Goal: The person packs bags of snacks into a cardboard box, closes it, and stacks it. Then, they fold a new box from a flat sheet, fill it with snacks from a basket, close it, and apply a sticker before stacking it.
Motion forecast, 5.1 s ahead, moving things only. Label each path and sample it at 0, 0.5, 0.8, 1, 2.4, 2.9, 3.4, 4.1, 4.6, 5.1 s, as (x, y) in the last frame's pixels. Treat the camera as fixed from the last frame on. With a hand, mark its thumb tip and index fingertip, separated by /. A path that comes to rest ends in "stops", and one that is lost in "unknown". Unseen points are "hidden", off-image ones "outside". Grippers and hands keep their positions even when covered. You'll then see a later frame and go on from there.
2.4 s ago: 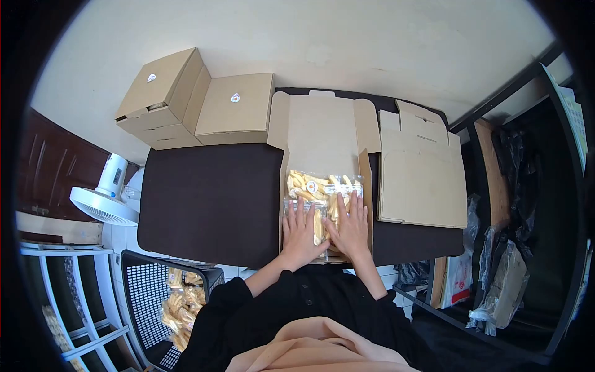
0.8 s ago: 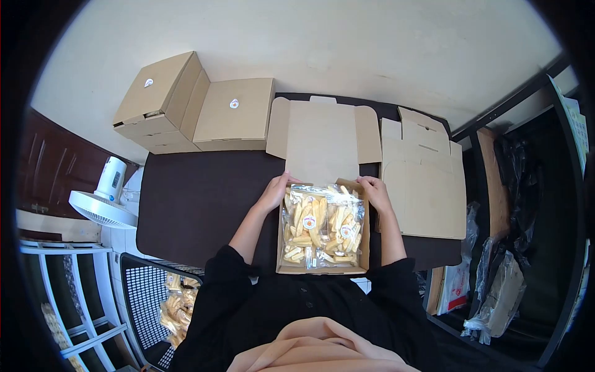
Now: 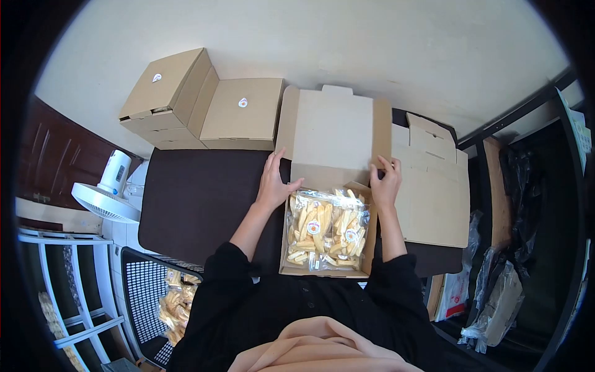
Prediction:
brown cardboard box: (328, 219) (330, 220) (328, 227) (330, 229) (327, 237) (330, 220) stops
left hand: (300, 181)/(282, 148) (284, 187)/(279, 157) (293, 214)/(292, 183) (296, 233)/(293, 196) (300, 267)/(270, 233) (325, 247)/(319, 213) (327, 241)/(318, 207) (313, 251)/(310, 209) (321, 251)/(309, 207) (333, 233)/(336, 224)
right hand: (374, 166)/(380, 159) (384, 207)/(391, 191) (377, 218)/(381, 199) (370, 239)/(386, 210) (396, 218)/(417, 208) (340, 255)/(351, 227) (338, 255)/(355, 221) (332, 258)/(351, 217) (340, 257)/(368, 216) (341, 246)/(373, 215)

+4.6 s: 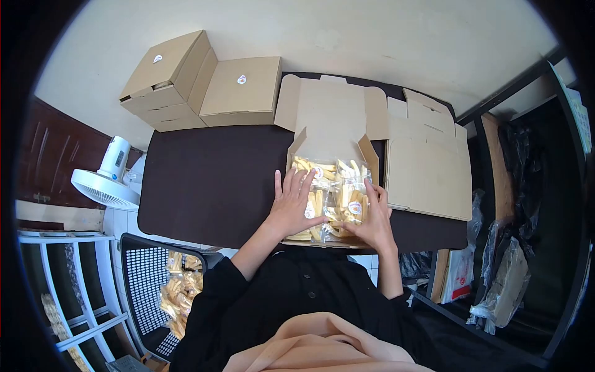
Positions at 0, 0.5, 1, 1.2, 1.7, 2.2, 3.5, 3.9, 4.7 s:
clear bag of snack sticks: (352, 197) (352, 181) (332, 179) (330, 176) hidden hidden hidden hidden hidden
left hand: (323, 218)/(309, 172) (335, 193)/(338, 186) (304, 153)/(297, 130) (326, 198)/(319, 164) (322, 225)/(287, 184) (188, 298)/(177, 306) (212, 304)/(213, 300) (202, 306)/(200, 303) (238, 280)/(228, 278)
right hand: (344, 225)/(370, 181) (345, 206)/(375, 170) (353, 179)/(358, 162) (337, 178)/(353, 164) (343, 194)/(352, 173) (229, 264)/(216, 251) (198, 302)/(185, 294) (203, 295)/(190, 286) (267, 275)/(251, 251)

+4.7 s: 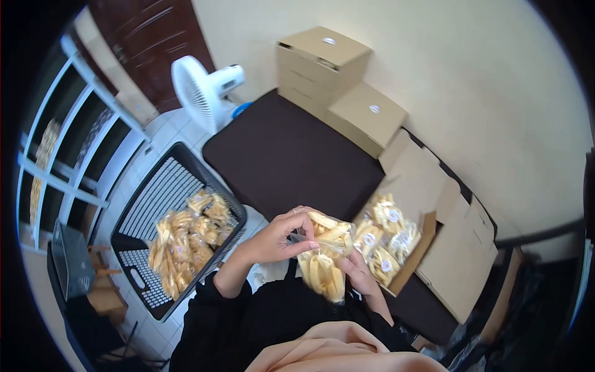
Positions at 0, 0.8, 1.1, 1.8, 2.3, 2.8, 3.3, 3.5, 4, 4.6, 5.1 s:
clear bag of snack sticks: (324, 272) (394, 244) (385, 239) (395, 283) (402, 238) (426, 246) (408, 235) (409, 237) stops
clear bag of snack sticks: (326, 232) (324, 185) (322, 185) (322, 185) (322, 185) (322, 185) (322, 185) (322, 185) (319, 188) (385, 251) (390, 263)
left hand: (315, 249)/(308, 242) (333, 195)/(320, 168) (379, 250)/(389, 227) (394, 261)/(419, 244) (401, 254)/(406, 233) (399, 234)/(400, 210) (382, 249)/(397, 217) (385, 246)/(400, 214) (307, 204)/(318, 170) (373, 220)/(380, 230) (384, 251)/(400, 234)
right hand: (339, 259)/(328, 235) (405, 252)/(402, 244) (396, 246)/(400, 233) (427, 279)/(435, 253) (417, 241)/(430, 231) (434, 247)/(446, 244) (400, 236)/(416, 225) (399, 239)/(415, 229) (400, 244)/(418, 232) (390, 256)/(402, 244) (396, 272)/(411, 273)

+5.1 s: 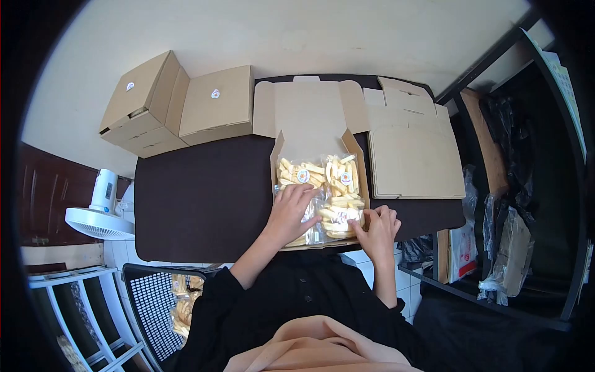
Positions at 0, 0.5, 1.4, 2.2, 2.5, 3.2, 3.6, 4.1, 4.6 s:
brown cardboard box: (319, 189) (319, 189) (319, 192) (320, 187) (321, 188) (326, 200) (321, 184) (313, 162) (312, 163)
left hand: (319, 218)/(319, 192) (298, 189)/(283, 157) (294, 157)/(262, 132) (267, 131)/(246, 119) (271, 147)/(260, 123) (290, 227)/(271, 176) (302, 246)/(265, 191) (288, 215)/(256, 166) (296, 209)/(274, 184)
right hand: (351, 223)/(367, 210) (354, 195)/(367, 178) (342, 149)/(359, 125) (369, 132)/(379, 120) (370, 147)/(380, 121) (358, 213)/(374, 184) (351, 216)/(358, 206) (349, 203)/(381, 167) (331, 210)/(337, 186)

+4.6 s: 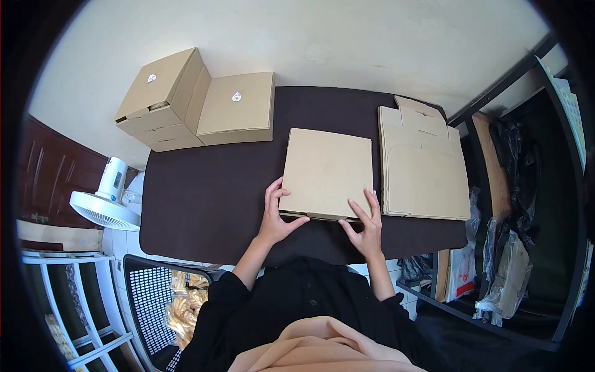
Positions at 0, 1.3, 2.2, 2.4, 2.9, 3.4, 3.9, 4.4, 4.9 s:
left hand: (308, 219)/(289, 193) (320, 186)/(318, 158) (295, 186)/(282, 167) (259, 138)/(244, 125) (257, 112)/(239, 95) (259, 106)/(237, 95) (261, 106)/(235, 97) stops
right hand: (342, 222)/(351, 200) (333, 185)/(351, 162) (347, 192)/(375, 173) (347, 192)/(376, 175) (350, 194)/(377, 181) (519, 175)/(535, 166) unknown

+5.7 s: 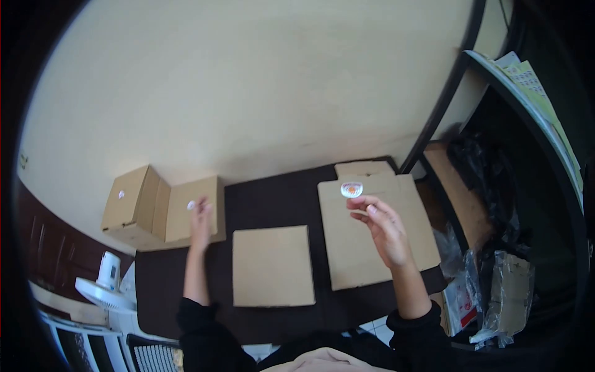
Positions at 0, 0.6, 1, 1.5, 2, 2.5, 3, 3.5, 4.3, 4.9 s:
brown cardboard box: (272, 267) (272, 267) (272, 267) (272, 267) (272, 267) (274, 266) (274, 266) (273, 265) (271, 263) (190, 219)
round white sticker: (351, 190) (264, 269) (270, 268) (270, 268) (270, 267) (272, 266) (274, 264) (275, 264) (268, 264) (182, 216)
left hand: (204, 207)/(196, 199) (259, 266)/(260, 265) (266, 274)/(260, 262) (269, 284)/(264, 270) (274, 288)/(269, 271) (284, 295)/(268, 271) (283, 296)/(267, 273) (277, 303)/(263, 281) (237, 295)/(232, 280) (164, 250)/(170, 244)
right hand: (369, 207)/(352, 202) (284, 267)/(285, 258) (273, 266)/(275, 263) (273, 264)/(275, 263) (274, 262)/(281, 242) (276, 266)/(285, 232) (276, 270)/(286, 235) (273, 270)/(287, 238) (290, 296)/(304, 281) (200, 241)/(214, 223)

